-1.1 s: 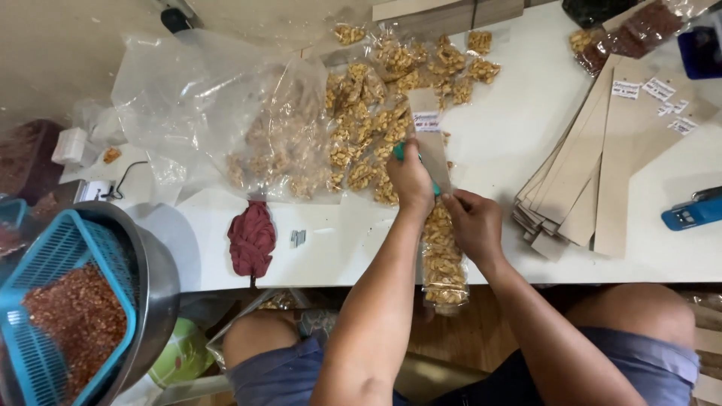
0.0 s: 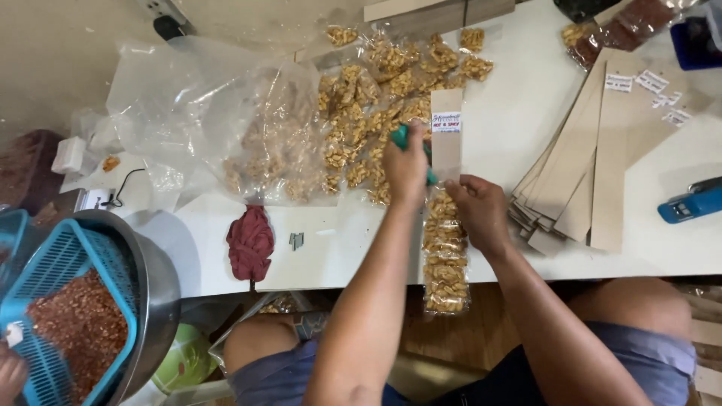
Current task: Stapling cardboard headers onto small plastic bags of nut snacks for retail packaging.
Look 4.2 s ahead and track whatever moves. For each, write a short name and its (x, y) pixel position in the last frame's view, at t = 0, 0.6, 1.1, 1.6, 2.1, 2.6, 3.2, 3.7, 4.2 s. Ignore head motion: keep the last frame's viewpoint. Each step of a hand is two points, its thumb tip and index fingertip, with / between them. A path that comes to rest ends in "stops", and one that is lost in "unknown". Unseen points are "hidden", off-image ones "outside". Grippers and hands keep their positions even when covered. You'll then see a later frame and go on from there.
green stapler: (413, 153) (405, 172) (411, 187) (365, 172) (419, 193) (417, 154) (378, 160) (422, 193) (432, 152)
labeled cardboard strip with nut packets: (447, 203) (433, 219) (441, 217) (445, 217) (445, 222) (443, 221) (447, 227) (451, 230) (446, 236)
small clear packet of nuts: (359, 174) (359, 174) (359, 174) (359, 172) (448, 202) (441, 208) (451, 204) hidden hidden
small clear packet of nuts: hidden hidden hidden (381, 172) (381, 172) (381, 172) (379, 168) (458, 191) (449, 207)
left hand: (423, 123)/(429, 139) (403, 132)/(416, 148) (433, 183)/(419, 171) (368, 183)/(360, 170) (436, 199)/(428, 190) (415, 120)/(426, 137) (396, 168)/(385, 158) (446, 194)/(441, 193) (445, 120)/(451, 139)
right hand: (448, 186)/(453, 183) (433, 198)/(436, 194) (441, 193)/(442, 193) (457, 189)/(454, 192) (447, 185)/(452, 188) (437, 189)/(443, 183) (461, 178)/(458, 182) (457, 173)/(458, 177) (456, 187)/(458, 185)

